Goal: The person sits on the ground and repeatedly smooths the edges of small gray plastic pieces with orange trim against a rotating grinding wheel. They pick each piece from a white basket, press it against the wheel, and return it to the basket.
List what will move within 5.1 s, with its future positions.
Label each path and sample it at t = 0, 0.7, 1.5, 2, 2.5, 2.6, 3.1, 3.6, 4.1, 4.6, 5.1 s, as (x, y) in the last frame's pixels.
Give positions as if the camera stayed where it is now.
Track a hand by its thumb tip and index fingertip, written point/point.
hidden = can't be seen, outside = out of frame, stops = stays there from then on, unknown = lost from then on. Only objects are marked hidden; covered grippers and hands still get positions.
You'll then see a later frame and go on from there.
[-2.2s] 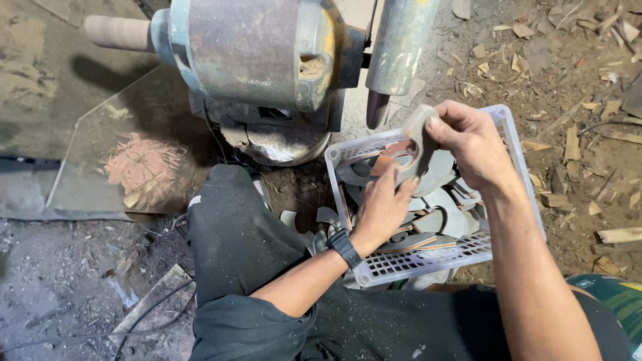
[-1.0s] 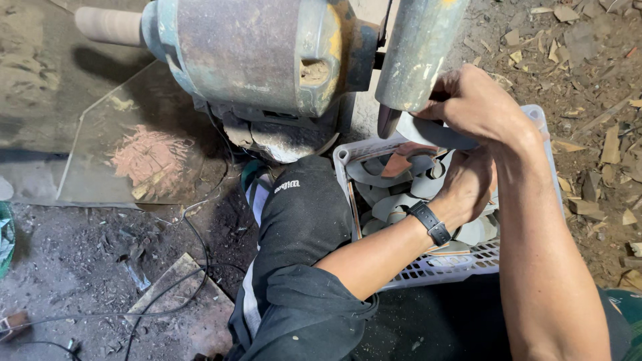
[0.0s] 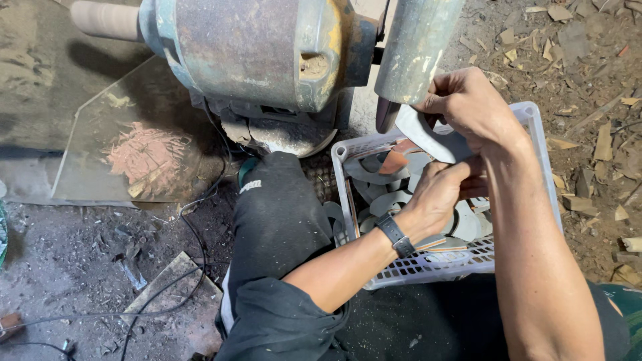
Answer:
curved gray plastic piece with orange trim: (429, 139) (413, 147) (402, 136) (401, 129) (402, 123) (401, 122) (395, 132) (404, 143) (424, 144) (445, 153) (428, 190)
left hand: (471, 166)/(488, 170) (442, 179)/(450, 192) (415, 170)/(417, 183) (411, 157)/(413, 171) (408, 149)/(412, 158) (407, 148)/(412, 157) (404, 162)/(408, 172) (434, 177)/(439, 185) (477, 165)/(486, 174) (475, 217)/(469, 222) (391, 198)/(401, 178)
right hand: (421, 105)/(414, 104) (413, 90)/(416, 109) (423, 74)/(416, 96) (432, 59)/(422, 85) (436, 52)/(427, 80) (436, 50)/(425, 76) (425, 68)/(416, 90) (407, 87)/(411, 110) (405, 102)/(413, 107) (419, 129)/(415, 136) (395, 180)/(399, 173)

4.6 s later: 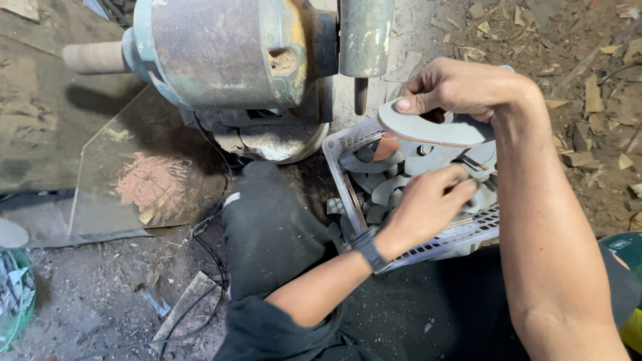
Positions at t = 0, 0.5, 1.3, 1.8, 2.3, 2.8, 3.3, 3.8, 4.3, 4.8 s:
curved gray plastic piece with orange trim: (431, 130) (419, 166) (411, 117) (391, 116) (387, 118) (385, 119) (393, 131) (351, 234) hidden hidden
left hand: (471, 186)/(467, 193) (385, 181)/(390, 159) (405, 161)/(416, 141) (393, 146)/(404, 142) (390, 145)/(400, 140) (389, 145)/(400, 140) (388, 170)/(380, 168) (332, 228)/(343, 225) (354, 233)/(353, 217) (366, 219)/(361, 206)
right hand: (401, 112)/(400, 120) (386, 163)/(390, 157) (433, 93)/(426, 88) (401, 101)/(403, 93) (397, 103)/(398, 91) (396, 104)/(398, 93) (403, 123)/(396, 111) (425, 180)/(424, 163) (415, 181)/(416, 141) (420, 172)/(433, 171)

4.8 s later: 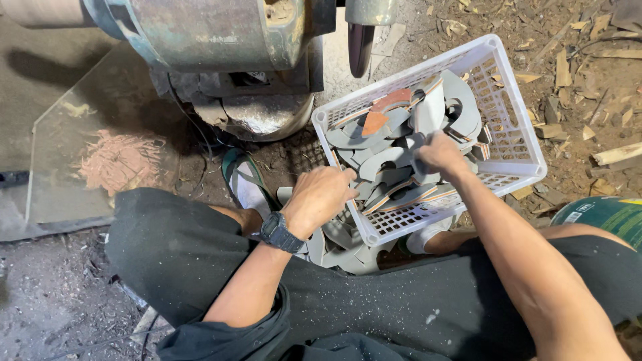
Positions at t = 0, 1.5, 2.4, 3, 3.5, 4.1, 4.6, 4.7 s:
hook-shaped gray plastic piece with orange trim: (429, 114) (377, 109) (380, 104) (380, 95) (378, 97) (386, 110) (388, 106) (384, 101)
left hand: (354, 195)/(349, 183) (399, 121)/(408, 118) (405, 116)/(407, 108) (401, 99)/(411, 94) (401, 103)/(412, 101) (405, 143)/(404, 144) (406, 134)/(403, 138) (405, 124)/(409, 122)
right hand: (405, 147)/(417, 146) (380, 68)/(375, 73) (381, 61)/(378, 69) (380, 47)/(375, 50) (379, 48)/(375, 53) (396, 77)/(390, 92) (399, 80)/(386, 80) (392, 71)/(383, 73)

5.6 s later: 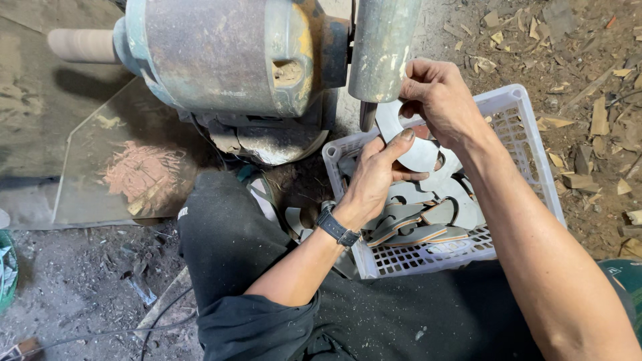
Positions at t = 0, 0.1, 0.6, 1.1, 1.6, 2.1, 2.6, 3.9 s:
hook-shaped gray plastic piece with orange trim: (391, 128) (391, 129) (383, 144) (399, 154) (405, 144) (396, 143) (396, 133) (408, 142)
left hand: (407, 134)/(424, 131) (408, 135)/(425, 134) (402, 159)/(418, 158) (392, 174)/(408, 163) (386, 169)/(402, 167) (380, 163)/(396, 156) (379, 148)/(395, 141) (397, 185)/(394, 174)
right hand: (394, 83)/(393, 89) (394, 84)/(391, 89) (386, 106)/(383, 114) (422, 111)/(409, 113) (407, 111)/(400, 109) (392, 103)/(386, 106) (392, 89)/(390, 92) (420, 113)/(404, 117)

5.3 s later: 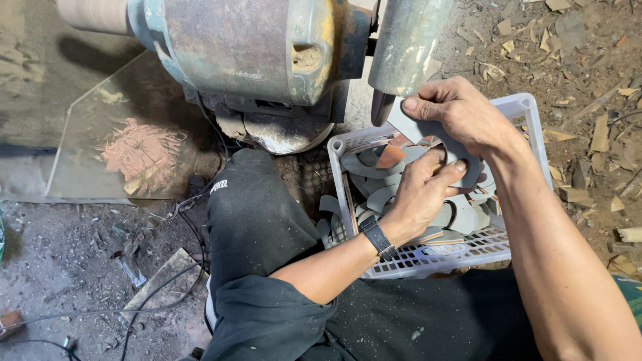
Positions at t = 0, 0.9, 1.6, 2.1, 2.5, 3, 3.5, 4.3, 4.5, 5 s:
hook-shaped gray plastic piece with orange trim: (437, 133) (425, 146) (403, 129) (419, 150) (442, 161) (433, 152) (436, 140) (434, 138) (434, 137) (446, 141)
left hand: (462, 164)/(467, 165) (425, 174)/(431, 174) (384, 162)/(382, 145) (394, 172)/(401, 171) (378, 143)/(394, 159) (421, 179)/(436, 180) (440, 163)/(447, 160) (437, 158)/(442, 160) (438, 155)/(441, 159) (392, 152)/(414, 158)
right hand: (405, 104)/(412, 123) (409, 97)/(404, 104) (417, 91)/(407, 96) (443, 164)/(445, 117) (444, 128)/(433, 127) (440, 103)/(426, 114) (406, 100)/(399, 103) (405, 97)/(398, 98) (408, 95)/(399, 95) (464, 97)/(458, 108)

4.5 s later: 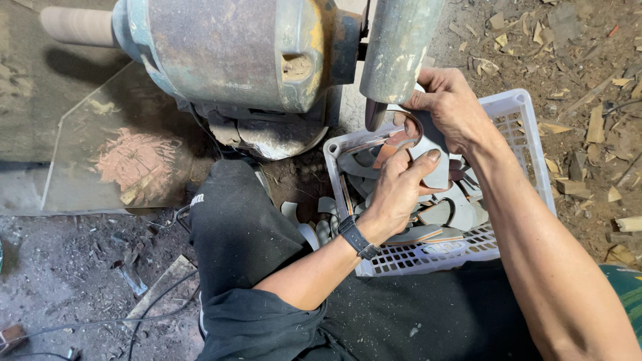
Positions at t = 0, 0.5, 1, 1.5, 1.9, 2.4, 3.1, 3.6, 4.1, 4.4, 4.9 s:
hook-shaped gray plastic piece with orange trim: (429, 136) (442, 140) (432, 157) (426, 123) (418, 127) (425, 122) (429, 123) (421, 134) (412, 137) (404, 132) (397, 125)
left hand: (434, 154)/(437, 157) (388, 153)/(410, 158) (398, 184)/(390, 153) (428, 171)/(422, 172) (466, 142)/(478, 143) (485, 125)/(495, 120) (484, 132)/(493, 132) (464, 153)/(480, 156) (443, 161)/(453, 167) (427, 155)/(435, 160) (415, 148)/(420, 161)
right hand: (402, 95)/(393, 95) (458, 95)/(453, 106) (479, 119)/(468, 125) (439, 107)/(435, 103) (412, 97)/(411, 112) (414, 99)/(407, 95) (419, 95)/(408, 87) (414, 96)/(406, 97) (406, 84)/(410, 96) (403, 67)/(408, 87) (406, 51)/(406, 78)

